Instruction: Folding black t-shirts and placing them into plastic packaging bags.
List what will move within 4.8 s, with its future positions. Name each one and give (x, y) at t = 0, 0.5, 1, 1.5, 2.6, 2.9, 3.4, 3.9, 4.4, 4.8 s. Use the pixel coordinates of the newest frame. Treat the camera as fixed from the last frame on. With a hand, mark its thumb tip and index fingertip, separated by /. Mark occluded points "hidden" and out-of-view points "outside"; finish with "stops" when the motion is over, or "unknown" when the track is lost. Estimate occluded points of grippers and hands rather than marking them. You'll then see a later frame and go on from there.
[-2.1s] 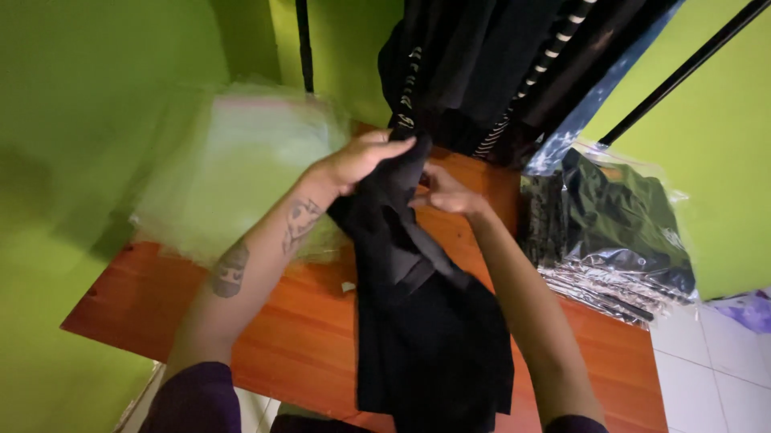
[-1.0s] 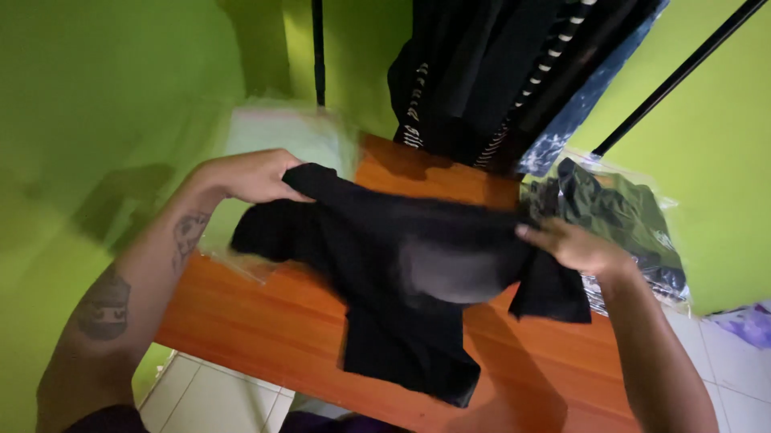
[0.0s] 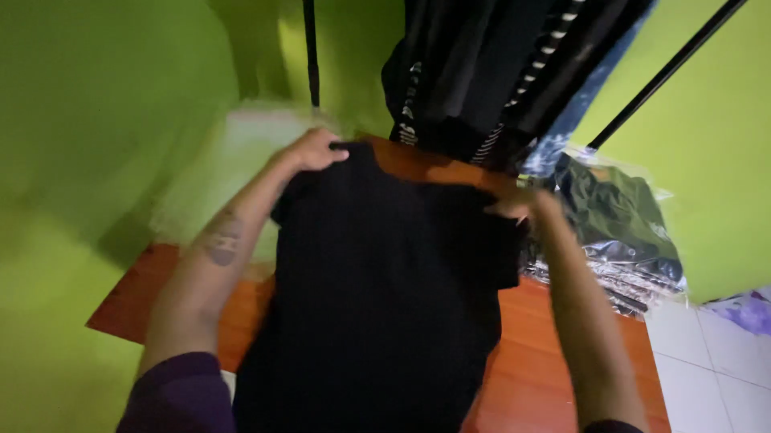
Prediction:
black t-shirt: (383, 295) (378, 298) (376, 298) (376, 303) (371, 302) (378, 301) (399, 311) (381, 306) stops
left hand: (347, 156)/(341, 152) (342, 150)/(334, 148) (323, 164)/(323, 156) (402, 207)/(411, 185) (449, 169)/(454, 176) (454, 170)/(460, 177) (481, 187)/(470, 193) (393, 208)/(390, 209) (445, 204)/(420, 181) (419, 208)/(394, 194)
right hand: (480, 205)/(491, 193) (472, 189)/(483, 183) (462, 281)/(461, 241) (524, 206)/(525, 192) (489, 273)/(475, 273) (493, 333)/(488, 311) (559, 397)/(571, 408) outside/(486, 418) outside/(458, 429) (506, 368)/(490, 365)

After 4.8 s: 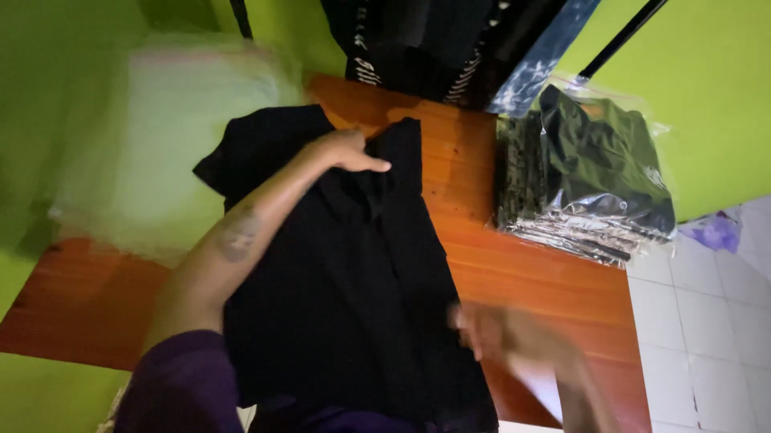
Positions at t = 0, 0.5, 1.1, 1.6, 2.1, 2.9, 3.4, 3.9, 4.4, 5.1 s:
black t-shirt: (347, 267) (340, 267) (342, 267) (351, 271) (352, 268) (360, 265) (360, 260) (358, 260) (368, 257) (382, 251)
left hand: (382, 166)/(354, 149) (353, 185)/(343, 160) (348, 175)/(334, 163) (339, 177)/(327, 158) (347, 172)/(331, 160) (323, 159)/(314, 144) (325, 161)/(314, 148) (340, 151)/(329, 145) (424, 164)/(442, 162) (428, 129)/(456, 114)
right hand: (471, 332)/(455, 328) (418, 126)/(397, 108) (406, 115)/(407, 111) (410, 118)/(419, 111) (407, 116)/(412, 110) (374, 219)/(355, 193) (388, 163)/(388, 134) (389, 159)/(399, 131) (451, 179)/(433, 177) (449, 188)/(438, 188)

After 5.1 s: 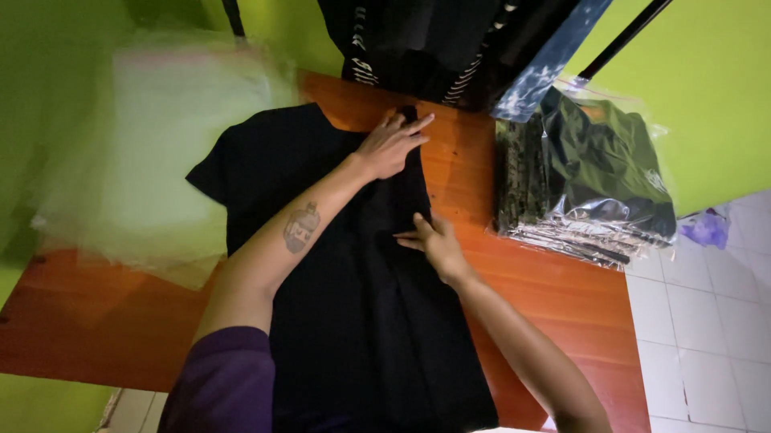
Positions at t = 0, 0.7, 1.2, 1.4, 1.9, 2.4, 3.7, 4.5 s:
black t-shirt: (349, 274) (354, 275) (351, 271) (351, 270) (348, 271) (348, 268) (353, 264) (357, 258)
left hand: (398, 149)/(427, 134) (410, 136)/(414, 118) (414, 151)/(413, 142) (413, 150)/(413, 140) (412, 159)/(415, 138) (423, 173)/(415, 136) (411, 149)/(409, 118) (420, 141)/(411, 104)
right hand: (417, 211)/(408, 209) (429, 217)/(417, 223) (369, 242)/(366, 213) (362, 264)/(362, 227) (361, 265)/(368, 219) (404, 277)/(426, 237) (422, 243)/(425, 212) (384, 228)/(395, 191)

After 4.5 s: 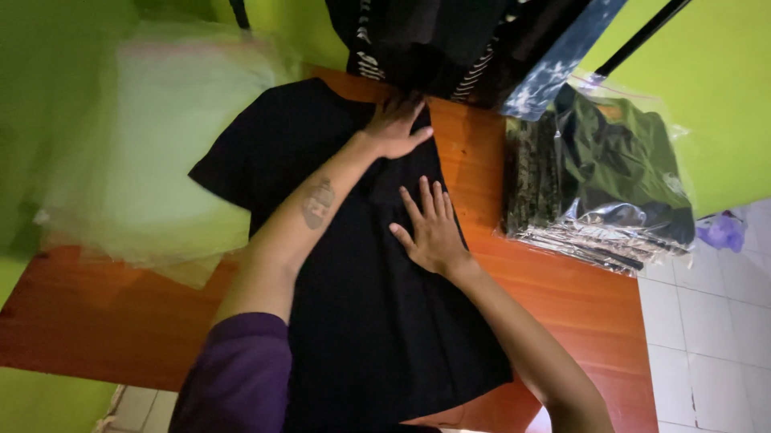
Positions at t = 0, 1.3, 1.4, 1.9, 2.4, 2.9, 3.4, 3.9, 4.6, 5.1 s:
left hand: (429, 133)/(420, 94) (385, 210)/(389, 200) (386, 210)/(390, 200) (393, 215)/(393, 206) (399, 212)/(400, 190) (376, 214)/(373, 200) (377, 219)/(372, 201) (281, 133)/(260, 117) (233, 94)/(214, 81) (230, 119)/(222, 118)
right hand: (392, 225)/(404, 186) (408, 102)/(419, 104) (406, 100)/(420, 98) (402, 104)/(406, 95) (414, 111)/(410, 107) (389, 144)/(391, 113) (380, 154)/(401, 113) (379, 147)/(396, 113) (341, 118)/(339, 98) (328, 108)/(336, 86)

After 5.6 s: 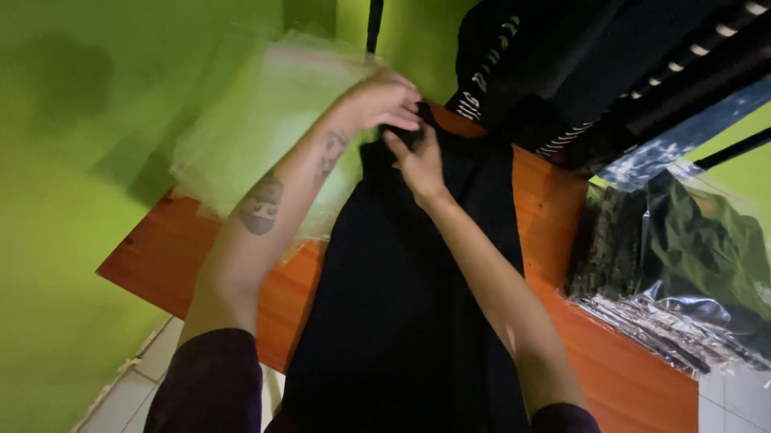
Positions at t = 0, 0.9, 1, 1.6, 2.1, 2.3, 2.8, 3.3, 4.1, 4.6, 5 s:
black t-shirt: (422, 277) (419, 264) (419, 265) (431, 264) (448, 277) (450, 276) (460, 283) (461, 286) (464, 287) (470, 291) (461, 290)
left hand: (418, 93)/(416, 89) (323, 275)/(316, 266) (317, 280)/(315, 274) (408, 335)/(411, 283) (413, 140)/(429, 123) (432, 131)/(453, 116) (434, 141)/(441, 132) (427, 142)/(440, 132) (424, 144)/(438, 137) (449, 161)/(447, 155) (453, 171)/(454, 158)
right hand: (391, 138)/(413, 118) (430, 124)/(452, 100) (433, 123)/(452, 100) (470, 132)/(477, 125) (405, 386)/(419, 364) (407, 393)/(419, 359) (454, 412)/(456, 393) (425, 427)/(419, 415) outside/(456, 425) (435, 432)/(437, 424) (437, 430)/(438, 422)

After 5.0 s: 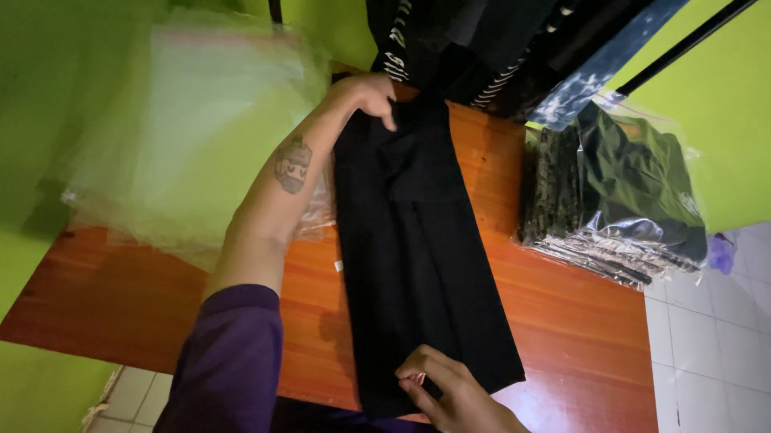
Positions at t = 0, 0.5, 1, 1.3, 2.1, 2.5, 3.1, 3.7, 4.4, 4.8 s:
black t-shirt: (414, 247) (416, 245) (416, 240) (432, 242) (421, 227) (419, 225) (423, 228) (417, 231) stops
left hand: (393, 126)/(394, 112) (399, 75)/(408, 57) (405, 87)/(408, 72) (369, 86)/(376, 70) (373, 104)/(355, 65) (372, 102)/(354, 64) (362, 77)/(353, 58) (350, 76)/(357, 65) (353, 80)/(351, 60) (349, 85)/(344, 70)
right hand: (401, 387)/(401, 380) (415, 374)/(416, 370) (471, 282)/(469, 256) (441, 109)/(447, 114) (439, 109)/(450, 87) (435, 112)/(446, 93) (389, 172)/(379, 159) (398, 169)/(393, 158) (466, 95)/(474, 92) (408, 161)/(404, 153)

